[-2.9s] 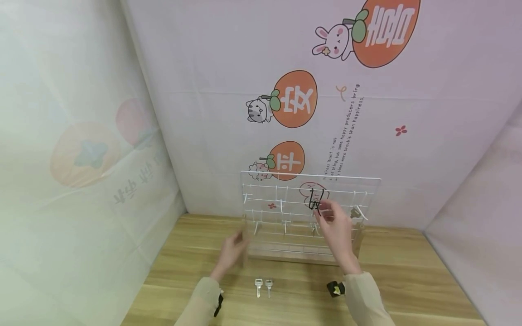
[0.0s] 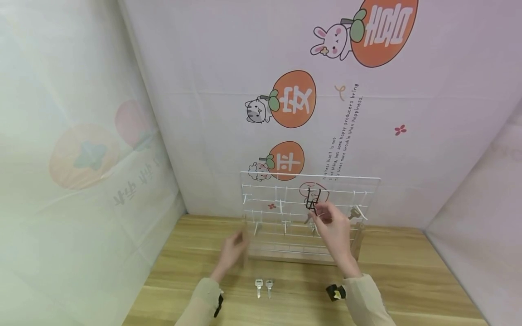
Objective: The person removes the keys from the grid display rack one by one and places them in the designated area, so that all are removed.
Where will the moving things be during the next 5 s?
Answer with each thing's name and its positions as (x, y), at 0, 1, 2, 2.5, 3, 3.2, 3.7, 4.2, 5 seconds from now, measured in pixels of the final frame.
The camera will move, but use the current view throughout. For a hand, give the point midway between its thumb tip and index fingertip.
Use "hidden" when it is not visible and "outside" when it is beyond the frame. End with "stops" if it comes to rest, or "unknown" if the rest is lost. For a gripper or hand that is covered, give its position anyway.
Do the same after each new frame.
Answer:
silver key: (310, 216) (313, 220) (312, 223) (312, 225) (309, 231) (307, 237) (303, 249) (298, 260) (294, 273)
right hand: (318, 211) (322, 215) (323, 219) (324, 220) (321, 227) (318, 233) (313, 244) (307, 256) (300, 266)

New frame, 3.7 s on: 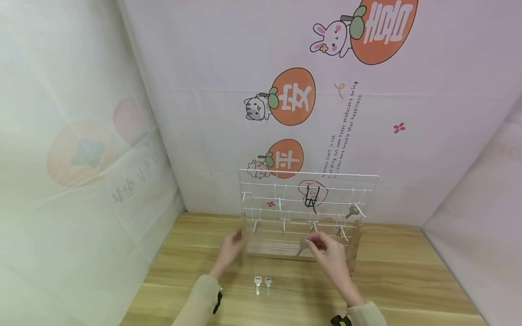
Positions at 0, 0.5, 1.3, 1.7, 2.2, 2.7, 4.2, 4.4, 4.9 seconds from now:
silver key: (302, 246) (297, 257) (293, 270) (288, 278) (283, 282) (282, 284) stops
right hand: (312, 242) (306, 253) (299, 263) (295, 269) (289, 273) (287, 276) (284, 277) (284, 277) (289, 273)

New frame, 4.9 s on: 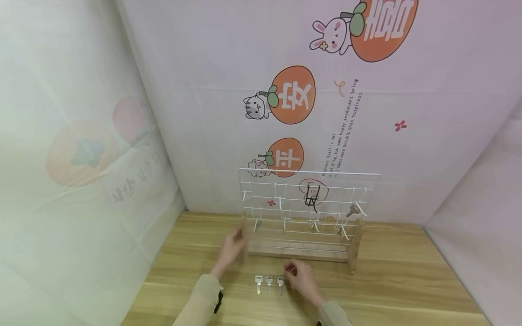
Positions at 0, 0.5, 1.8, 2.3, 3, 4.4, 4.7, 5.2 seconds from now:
right hand: (290, 272) (298, 265) (329, 234) (350, 224) (368, 212) (364, 208) (365, 210) (369, 213)

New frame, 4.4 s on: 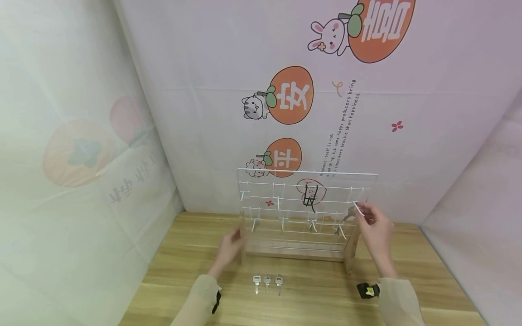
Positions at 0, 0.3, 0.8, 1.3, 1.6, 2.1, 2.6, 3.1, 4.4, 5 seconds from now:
silver key: (350, 213) (351, 214) (354, 217) (355, 221) (356, 223) (352, 230) (341, 244) (330, 257) (307, 280) (300, 283)
right hand: (362, 207) (363, 210) (366, 213) (368, 216) (368, 218) (362, 226) (351, 239) (338, 251) (313, 273) (305, 274)

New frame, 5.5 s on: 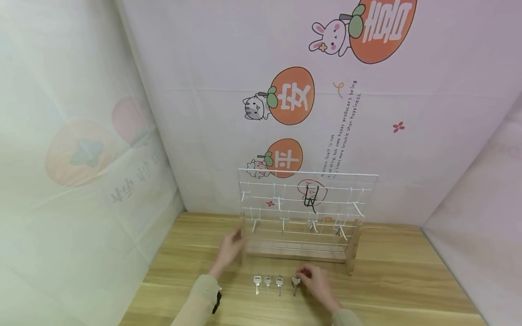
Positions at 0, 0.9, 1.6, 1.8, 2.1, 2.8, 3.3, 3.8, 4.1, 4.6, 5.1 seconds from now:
right hand: (301, 275) (297, 276) (296, 276) (297, 276) (298, 277) (298, 269) (291, 260) (280, 252) (274, 246) (267, 237) (264, 228)

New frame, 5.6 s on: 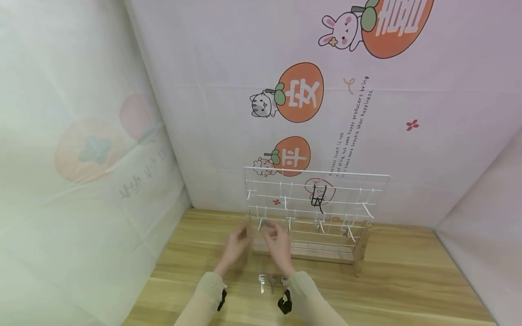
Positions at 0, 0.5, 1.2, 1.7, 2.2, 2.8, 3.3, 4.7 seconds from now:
silver key: (263, 225) (263, 224) (261, 227) (260, 231) (258, 236) (258, 239) (266, 249) (301, 276)
right hand: (268, 226) (267, 227) (266, 225) (266, 227) (265, 231) (266, 235) (274, 245) (309, 272)

